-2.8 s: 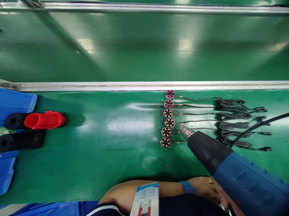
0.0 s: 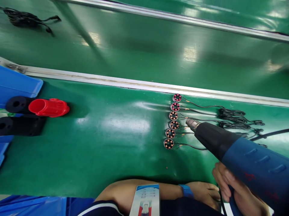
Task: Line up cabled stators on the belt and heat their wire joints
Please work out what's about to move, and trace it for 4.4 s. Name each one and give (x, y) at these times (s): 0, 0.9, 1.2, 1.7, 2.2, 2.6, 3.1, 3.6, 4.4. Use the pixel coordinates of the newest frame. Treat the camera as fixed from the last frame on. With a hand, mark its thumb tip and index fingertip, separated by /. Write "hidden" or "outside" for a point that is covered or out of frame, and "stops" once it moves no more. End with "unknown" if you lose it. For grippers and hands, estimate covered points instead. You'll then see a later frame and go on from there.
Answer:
blue heat gun: hidden hidden hidden hidden (256, 121) (254, 112) (251, 113) (253, 108) (250, 103)
left hand: (212, 211)/(211, 210) (205, 199)/(208, 195) (207, 198)/(209, 194) (209, 200)/(211, 195) (208, 199)/(212, 197) (208, 197)/(211, 195) (208, 197)/(211, 195) (208, 198)/(211, 194) (210, 196)/(212, 196)

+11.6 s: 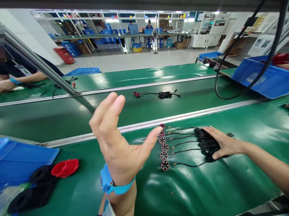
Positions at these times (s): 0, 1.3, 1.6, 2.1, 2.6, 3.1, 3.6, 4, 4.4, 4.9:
bunch of six cabled stators: (194, 145) (261, 130) (242, 122) stops
pair of cabled stators: (158, 94) (158, 94) (158, 94) (173, 93) (169, 100) (156, 123) (192, 136) (207, 147) (209, 147) (205, 147)
left hand: (159, 126)/(124, 93) (195, 128)/(192, 111) (158, 102)/(153, 97) (155, 95)/(153, 93) (155, 114)/(154, 113) (147, 151)/(148, 147) (162, 156)/(164, 152) (178, 170)/(177, 165) (177, 170)/(177, 165) (175, 167)/(176, 166)
right hand: (211, 155)/(203, 129) (278, 143)/(277, 129) unknown

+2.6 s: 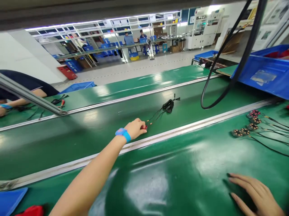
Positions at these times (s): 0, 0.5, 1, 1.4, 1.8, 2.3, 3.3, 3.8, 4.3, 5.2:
pair of cabled stators: (160, 112) (123, 163) (182, 179) (211, 194) (210, 202) (200, 190) (205, 190) (207, 188) (204, 191) (206, 191)
left hand: (145, 131)/(144, 129) (133, 185)/(135, 178) (151, 193)/(154, 185) outside/(171, 207) outside/(171, 206) (167, 214)/(169, 209) (166, 213)/(169, 208) (168, 215)/(168, 209) outside outside/(166, 205)

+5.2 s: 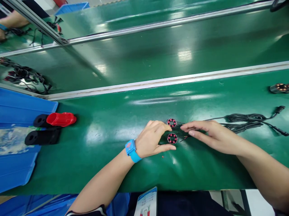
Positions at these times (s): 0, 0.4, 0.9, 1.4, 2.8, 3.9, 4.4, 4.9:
pair of cabled stators: (219, 125) (220, 125) (218, 125) (220, 125) (209, 125) stops
left hand: (176, 147)/(172, 131) (172, 128)/(173, 116) (174, 125)/(176, 119) (171, 136)/(169, 130) (99, 100)/(88, 95) (100, 101)/(90, 96) (83, 78)/(73, 73) (94, 82)/(84, 75)
right hand: (190, 133)/(181, 128) (181, 126)/(175, 117) (180, 125)/(182, 125) (190, 133)/(185, 126) (199, 106)/(198, 102) (198, 107)/(199, 104) unknown

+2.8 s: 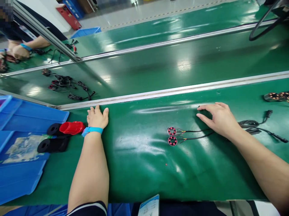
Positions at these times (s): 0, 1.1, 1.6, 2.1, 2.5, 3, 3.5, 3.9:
single stator with black cable: (57, 76) (57, 76) (57, 76) (57, 76) (57, 76) outside (39, 72) (32, 66)
left hand: (107, 109)/(97, 105) (108, 110)/(99, 106) (94, 90)/(86, 86) (104, 93)/(95, 88) (100, 96)/(93, 93) (103, 95)/(96, 92) stops

